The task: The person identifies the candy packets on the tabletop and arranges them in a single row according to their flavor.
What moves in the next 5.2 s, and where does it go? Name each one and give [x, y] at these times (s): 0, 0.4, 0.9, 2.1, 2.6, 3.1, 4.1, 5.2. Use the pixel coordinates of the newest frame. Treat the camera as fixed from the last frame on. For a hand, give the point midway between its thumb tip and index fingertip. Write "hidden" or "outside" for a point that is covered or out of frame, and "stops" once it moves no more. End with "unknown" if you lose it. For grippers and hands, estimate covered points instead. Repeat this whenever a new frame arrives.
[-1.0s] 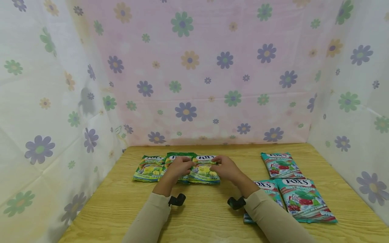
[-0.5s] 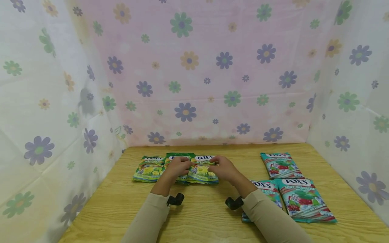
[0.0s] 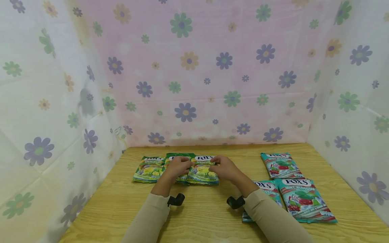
teal Fox's mint candy packet: [281, 166] [281, 166] [281, 166] [281, 166] [281, 166] [281, 166] [282, 165] [272, 159]
left hand: [188, 160] [195, 158] [207, 155] [235, 175] [239, 178] [261, 169] [269, 154] [260, 150]
right hand: [205, 164] [210, 162] [230, 157] [264, 167] [271, 168] [288, 159] [286, 160] [277, 155]

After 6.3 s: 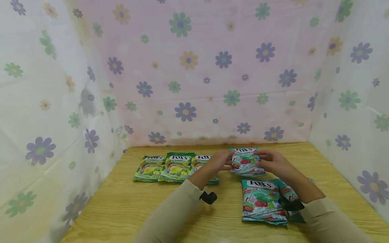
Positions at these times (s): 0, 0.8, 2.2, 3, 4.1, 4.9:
teal Fox's mint candy packet: [246, 161] [234, 165] [231, 169] stops
left hand: [231, 151] [220, 155] [218, 161] [218, 162] [218, 167] [234, 168]
right hand: [251, 158] [239, 160] [235, 168] [236, 169] [239, 167] [261, 171]

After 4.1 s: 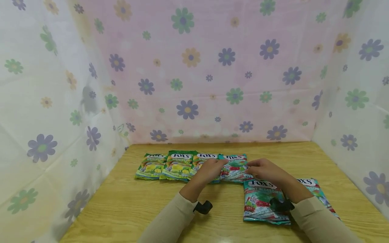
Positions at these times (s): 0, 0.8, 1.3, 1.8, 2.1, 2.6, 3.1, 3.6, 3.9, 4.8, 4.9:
teal Fox's mint candy packet: [264, 201] [264, 201] [264, 201] [266, 200] [266, 200] [267, 200] [269, 200] [272, 200] [271, 197] [268, 181] [268, 179]
left hand: [220, 166] [236, 167] [243, 184] [245, 188] [245, 190] [246, 189] [249, 189] [250, 189] [250, 184] [249, 170] [250, 169]
right hand: [241, 166] [264, 171] [275, 182] [273, 186] [273, 184] [274, 183] [275, 183] [276, 182] [277, 179] [275, 166] [274, 164]

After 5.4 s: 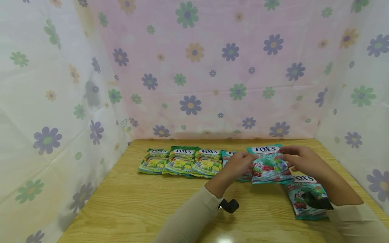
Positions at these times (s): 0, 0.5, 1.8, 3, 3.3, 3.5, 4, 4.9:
left hand: [254, 157] [251, 150] [252, 155] [257, 158] [258, 158] [258, 158] [260, 157] [288, 166]
right hand: [274, 152] [274, 149] [271, 158] [289, 162] [293, 162] [294, 162] [298, 161] unknown

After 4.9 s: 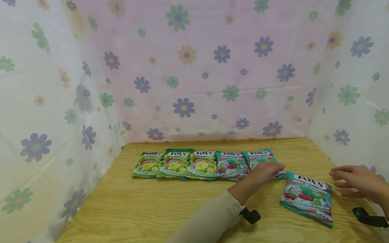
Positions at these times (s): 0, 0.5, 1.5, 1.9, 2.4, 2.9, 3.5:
teal Fox's mint candy packet: [308, 198] [308, 198] [313, 196] [314, 190] [313, 176] [306, 164] [299, 161]
left hand: [281, 166] [289, 177] [297, 179] [298, 176] [296, 169] [289, 156] [282, 152]

